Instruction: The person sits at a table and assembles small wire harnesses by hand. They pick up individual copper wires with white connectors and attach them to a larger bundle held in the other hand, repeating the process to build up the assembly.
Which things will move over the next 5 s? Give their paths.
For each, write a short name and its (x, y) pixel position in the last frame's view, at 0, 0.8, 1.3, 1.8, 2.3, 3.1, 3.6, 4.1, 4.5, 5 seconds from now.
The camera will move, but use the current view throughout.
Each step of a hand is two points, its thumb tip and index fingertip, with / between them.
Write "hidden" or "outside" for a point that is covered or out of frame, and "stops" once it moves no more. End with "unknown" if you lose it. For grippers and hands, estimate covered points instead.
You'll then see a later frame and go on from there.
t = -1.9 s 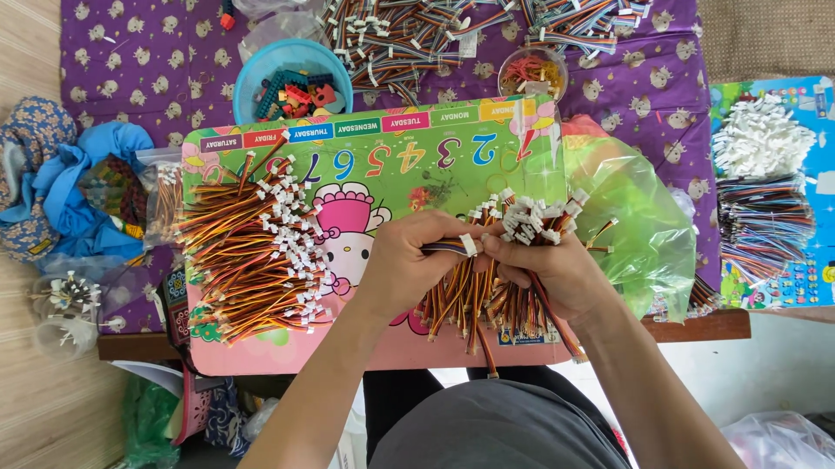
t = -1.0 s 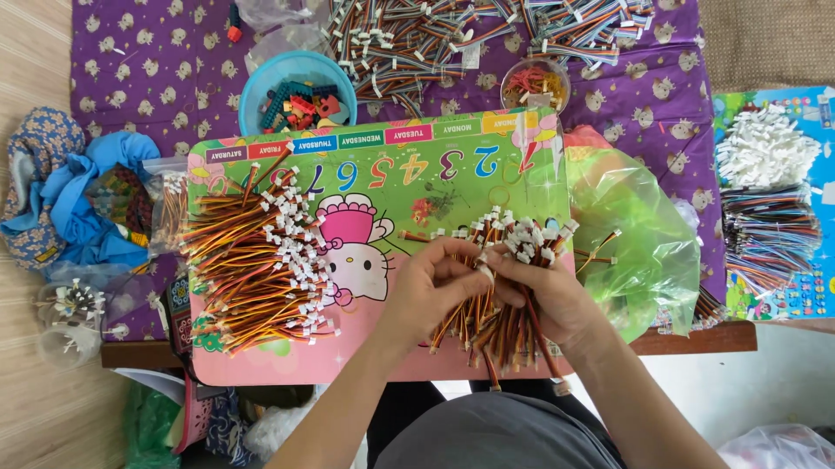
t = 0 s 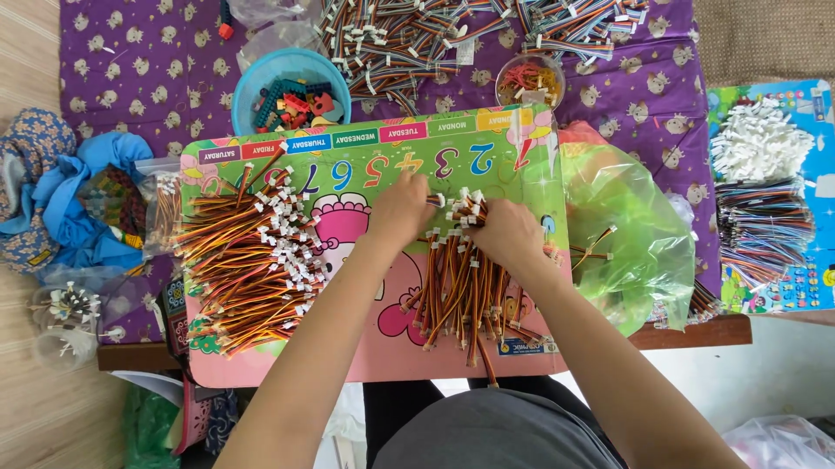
short multicolored ribbon cable with white connector: (434, 199) (450, 261) (456, 264) (462, 267) (455, 236) (417, 296) (236, 288) (340, 253) (410, 229) (420, 234)
thick bundle of orange-brown wires with white connectors: (485, 248) (543, 261) (533, 273) (534, 276) (496, 278) (413, 301) (226, 276) hidden hidden hidden
left hand: (424, 208)/(421, 198) (462, 260)/(471, 234) (466, 261)/(479, 245) (468, 271)/(475, 247) (467, 241)/(465, 228) (439, 307)/(426, 291) (238, 291)/(229, 275) (265, 273)/(245, 220) (400, 237)/(406, 229) (406, 242)/(410, 229)
right hand: (466, 233)/(482, 223) (486, 247)/(495, 228) (481, 253)/(480, 257) (476, 270)/(477, 263) (474, 236)/(473, 244) (424, 272)/(407, 264) (447, 241)/(445, 230) (423, 227)/(436, 229) (435, 234)/(445, 233) (441, 233)/(448, 231)

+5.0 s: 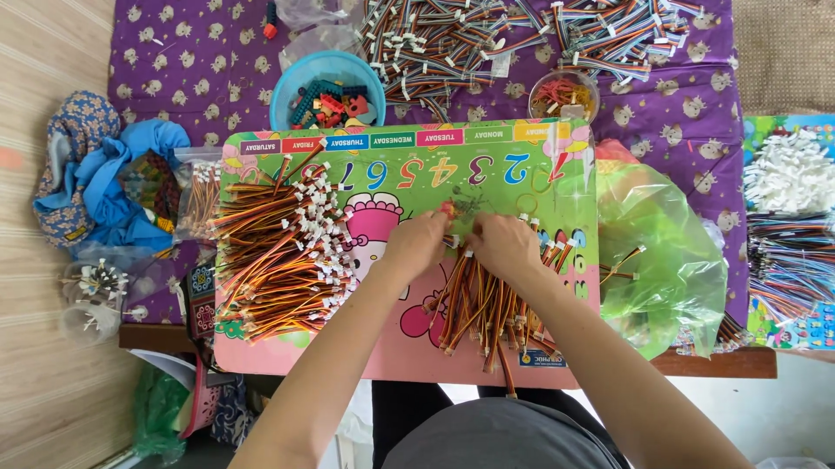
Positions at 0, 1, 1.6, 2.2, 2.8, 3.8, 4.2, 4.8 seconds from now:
short multicolored ribbon cable with white connector: (449, 240) (457, 285) (444, 293) (460, 297) (459, 221) (448, 259) (462, 280) (428, 250)
small bundle of orange-brown wires with white connectors: hidden (503, 280) (505, 292) (506, 298) (567, 254) (539, 291) (535, 291) (585, 267)
left hand: (435, 246)/(440, 234) (462, 287)/(476, 265) (461, 290)/(471, 270) (466, 299)/(470, 280) (448, 224)/(446, 225) (469, 268)/(471, 252) (469, 275)/(477, 264) (434, 261)/(434, 252)
right hand: (472, 240)/(478, 238) (484, 275)/(482, 239) (477, 278)/(462, 275) (478, 297)/(465, 289) (564, 206)/(573, 216) (489, 259)/(487, 247) (484, 268)/(489, 246) (551, 226)/(549, 213)

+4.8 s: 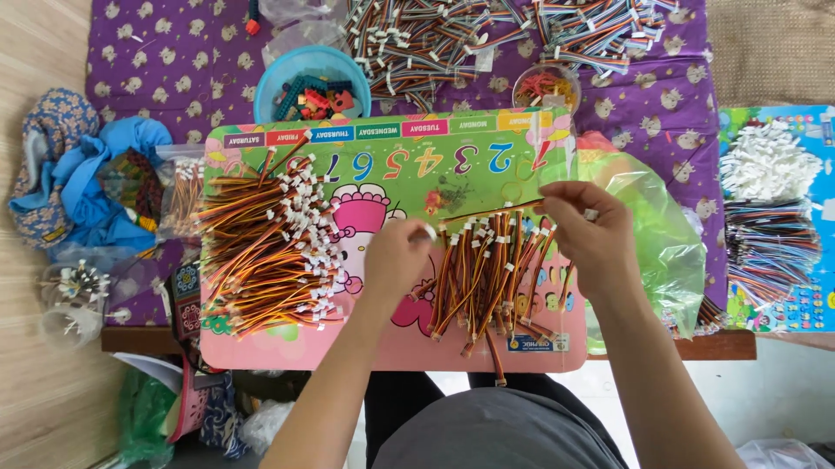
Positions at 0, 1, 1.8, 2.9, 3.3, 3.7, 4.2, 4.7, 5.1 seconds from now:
short multicolored ribbon cable with white connector: (424, 233) (423, 191) (482, 267) (483, 264) (450, 202) (446, 197) (430, 220) (477, 261) (470, 266)
small bundle of orange-brown wires with white connectors: (579, 241) (568, 258) (552, 280) (527, 282) (576, 247) (544, 218) (594, 217) (555, 267) (558, 283)
left hand: (430, 244)/(431, 236) (432, 202)/(429, 196) (482, 269)/(502, 244) (505, 276)/(501, 252) (443, 207)/(446, 203) (451, 208)/(443, 199) (453, 229)/(454, 218) (482, 260)/(501, 237) (494, 260)/(500, 244)
right hand: (545, 202)/(544, 190) (533, 218)/(528, 210) (504, 259)/(495, 261) (510, 255)/(496, 262) (569, 175)/(584, 201) (503, 210)/(505, 202) (536, 194)/(540, 183) (505, 254)/(508, 221) (500, 252)/(488, 248)

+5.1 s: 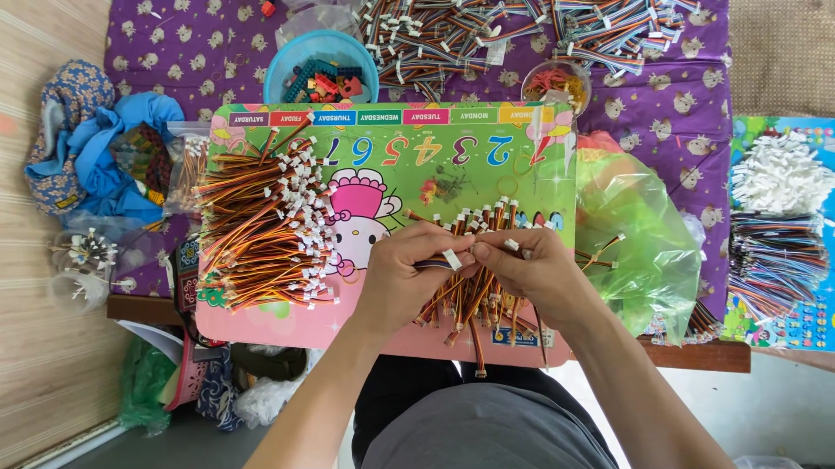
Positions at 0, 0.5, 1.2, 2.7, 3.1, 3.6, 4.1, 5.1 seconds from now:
short multicolored ribbon cable with white connector: (440, 262) (445, 259) (426, 221) (447, 222) (460, 236) (452, 235) (438, 246) (450, 267)
left hand: (464, 257)/(470, 242) (457, 262)/(469, 237) (445, 240)/(433, 223) (466, 222)/(475, 215) (470, 235)/(479, 228) (470, 236)/(477, 222) (457, 249)/(466, 236) (458, 269)/(465, 249)
right hand: (469, 250)/(459, 245) (482, 254)/(472, 245) (530, 231)/(522, 237) (475, 231)/(469, 233) (485, 236)/(480, 234) (478, 235)/(475, 239) (473, 249)/(475, 219) (473, 265)/(466, 258)

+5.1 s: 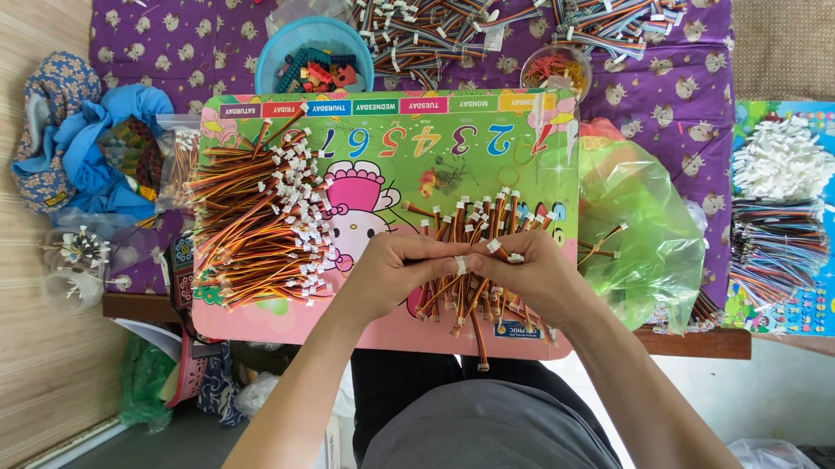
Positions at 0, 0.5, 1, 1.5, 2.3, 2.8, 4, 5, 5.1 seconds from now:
short multicolored ribbon cable with white connector: (453, 264) (407, 166) (437, 163) (440, 166) (442, 173) (468, 215) (454, 244) stops
small bundle of orange-brown wires with white connectors: (515, 284) (551, 259) (559, 223) (523, 225) (583, 228) (525, 257) (527, 271) stops
left hand: (461, 267)/(468, 245) (417, 177)/(413, 164) (433, 173)/(431, 170) (431, 175)/(427, 162) (434, 180)/(432, 173) (477, 216)/(490, 203) (462, 247)/(478, 230) (471, 244)/(478, 230) (473, 242)/(481, 227)
right hand: (476, 261)/(468, 255) (542, 205)/(540, 218) (536, 183)/(540, 189) (492, 202)/(497, 197) (540, 188)/(534, 188) (492, 210)/(484, 219) (482, 238)/(472, 240) stops

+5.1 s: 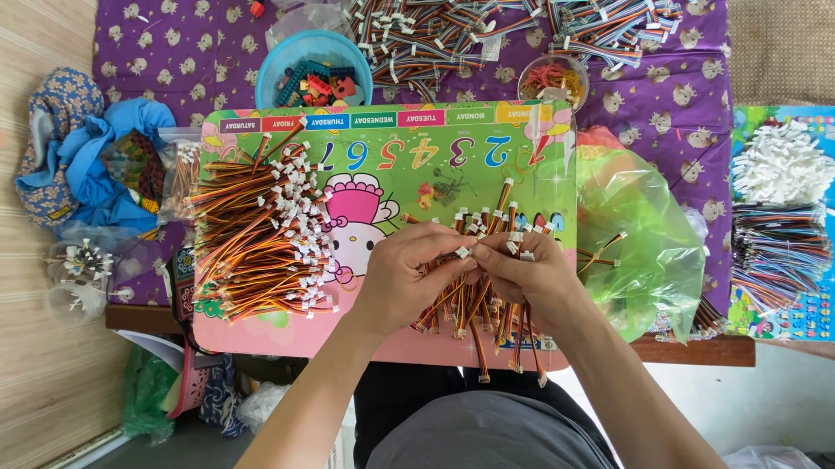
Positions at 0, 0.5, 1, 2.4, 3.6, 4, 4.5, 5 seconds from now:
short multicolored ribbon cable with white connector: (453, 255) (441, 262) (456, 266) (417, 165) (453, 262) (450, 255) (464, 253) (428, 185)
small bundle of orange-brown wires with white connectors: (523, 287) (526, 289) (520, 294) (556, 193) (532, 283) (540, 279) (530, 282) (571, 255)
left hand: (469, 256)/(476, 242) (452, 267)/(463, 238) (467, 271)/(469, 249) (417, 174)/(419, 168) (472, 254)/(482, 237) (460, 265)/(473, 234) (478, 273)/(478, 249) (423, 194)/(424, 185)
right hand: (476, 250)/(467, 257) (474, 259)/(464, 262) (474, 265)/(464, 267) (514, 168)/(512, 155) (482, 244)/(478, 248) (490, 248)/(481, 244) (499, 242)/(489, 249) (581, 194)/(571, 206)

